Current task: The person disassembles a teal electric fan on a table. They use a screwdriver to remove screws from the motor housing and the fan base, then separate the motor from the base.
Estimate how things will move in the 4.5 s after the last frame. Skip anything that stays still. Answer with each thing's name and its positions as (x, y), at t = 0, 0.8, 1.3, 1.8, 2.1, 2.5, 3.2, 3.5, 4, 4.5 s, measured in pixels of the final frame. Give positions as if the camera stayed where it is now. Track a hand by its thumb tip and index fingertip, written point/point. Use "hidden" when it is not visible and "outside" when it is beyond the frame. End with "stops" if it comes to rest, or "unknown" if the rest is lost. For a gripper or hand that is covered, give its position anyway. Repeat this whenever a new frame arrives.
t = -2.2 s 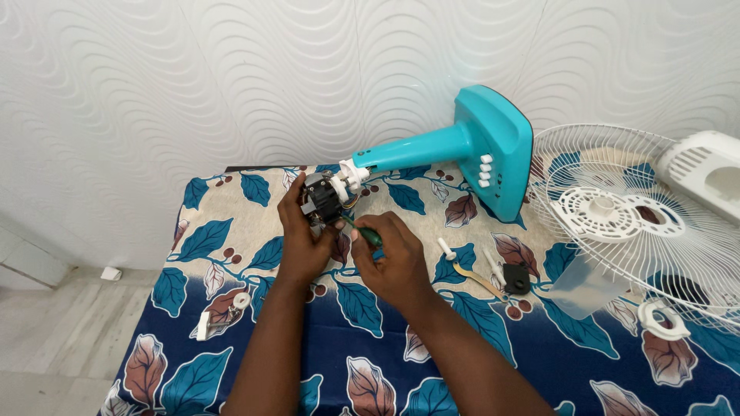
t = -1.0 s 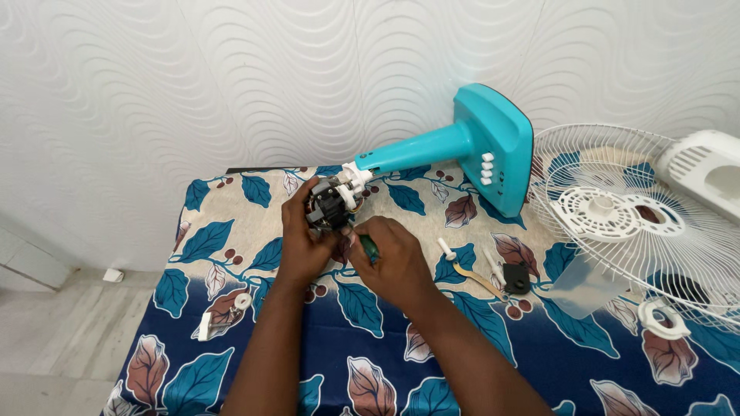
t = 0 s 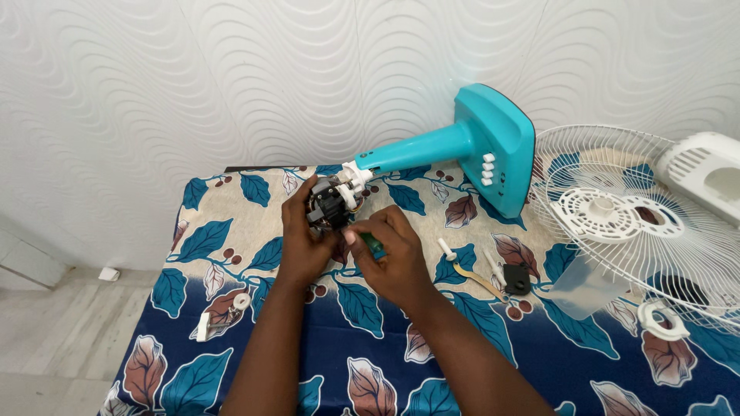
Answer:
right hand: (347, 238)/(349, 227) (355, 232)/(368, 225) (353, 235)/(356, 226) (350, 234)/(355, 227) (355, 234)/(363, 224) (356, 228)/(369, 215) (352, 230)/(362, 221) (349, 231)/(354, 228) (360, 244)/(360, 232) (359, 246)/(354, 239)

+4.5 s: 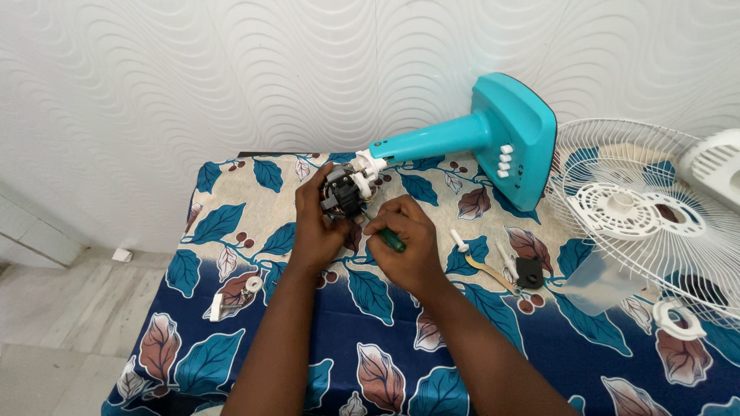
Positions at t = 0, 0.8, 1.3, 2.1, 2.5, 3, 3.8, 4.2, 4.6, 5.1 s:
green-handled screwdriver: (385, 233) (392, 221) (388, 229) (391, 227) (394, 226) (404, 222) (393, 224) stops
right hand: (374, 237)/(370, 229) (374, 216)/(378, 206) (379, 234)/(379, 222) (372, 218)/(383, 210) (381, 220)/(373, 215) (388, 207)/(382, 210) (381, 224)/(385, 214) (378, 222)/(384, 213) (375, 219)/(383, 213) (364, 222)/(379, 217)

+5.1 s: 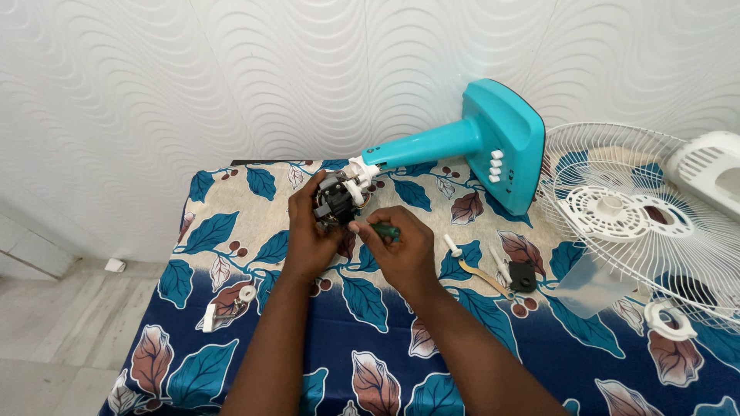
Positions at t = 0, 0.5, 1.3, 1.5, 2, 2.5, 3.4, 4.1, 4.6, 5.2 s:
right hand: (355, 228)/(370, 222) (373, 223)/(378, 218) (371, 226)/(376, 219) (371, 226)/(377, 219) (364, 225)/(375, 217) (357, 230)/(365, 220) (365, 225)/(372, 220) (367, 222)/(373, 220) (367, 240)/(369, 229) (368, 240)/(367, 235)

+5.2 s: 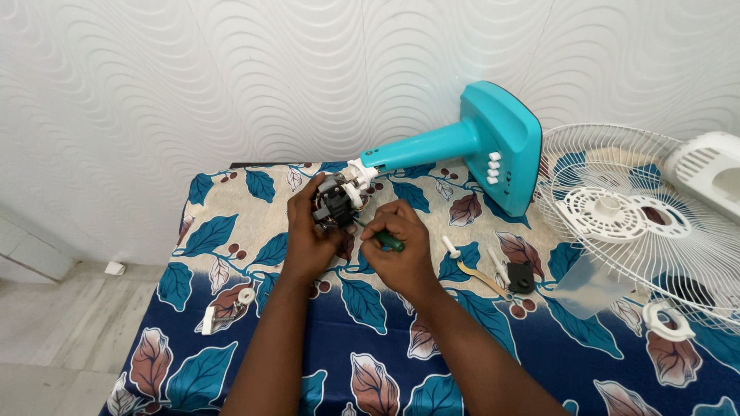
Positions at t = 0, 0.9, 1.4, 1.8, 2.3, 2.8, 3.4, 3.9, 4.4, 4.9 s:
right hand: (366, 241)/(366, 235) (361, 231)/(364, 218) (360, 232)/(364, 218) (360, 233)/(364, 216) (359, 232)/(364, 216) (359, 232)/(363, 216) (363, 228)/(365, 214) (360, 232)/(365, 216) (363, 230)/(367, 212) (360, 233)/(365, 219)

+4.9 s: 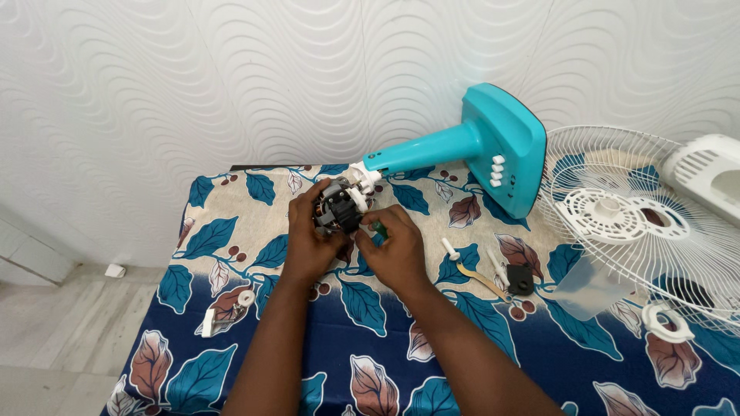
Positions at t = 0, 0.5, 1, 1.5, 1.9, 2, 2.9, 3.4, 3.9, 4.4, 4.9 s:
green-handled screwdriver: (377, 228) (379, 225) (396, 223) (395, 225) (384, 230) (382, 228) (383, 235) (390, 239) (384, 235) (385, 232) (394, 227)
right hand: (359, 234)/(364, 220) (364, 232)/(364, 220) (384, 211)/(383, 222) (378, 213)/(383, 218) (368, 228)/(380, 214) (369, 232)/(381, 216) (371, 236)/(373, 226) (367, 223)/(369, 225) (365, 233)/(371, 234) (368, 237)/(374, 223) (378, 220)/(376, 217)

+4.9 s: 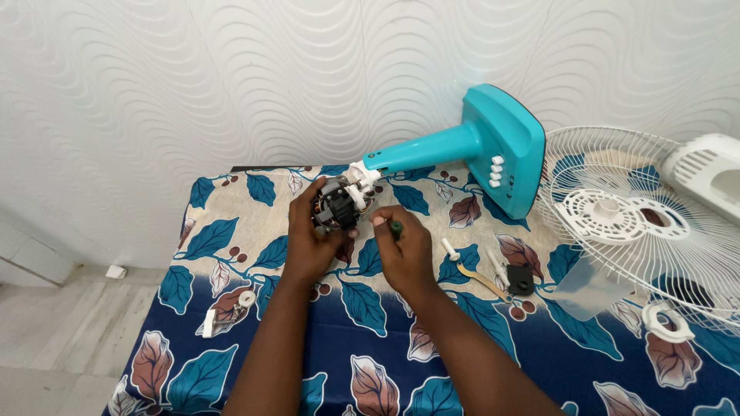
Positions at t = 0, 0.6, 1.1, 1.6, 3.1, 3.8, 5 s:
green-handled screwdriver: (393, 228) (375, 230) (377, 227) (403, 213) stops
left hand: (348, 234)/(321, 180) (349, 235)/(322, 182) (341, 236)/(322, 182) (347, 238)/(327, 185) (378, 280)/(377, 270) (332, 290)/(327, 283) (302, 280)/(288, 275)
right hand: (377, 221)/(375, 218) (360, 231)/(362, 217) (361, 228)/(365, 217) (390, 204)/(390, 204) (388, 204)/(385, 221) stops

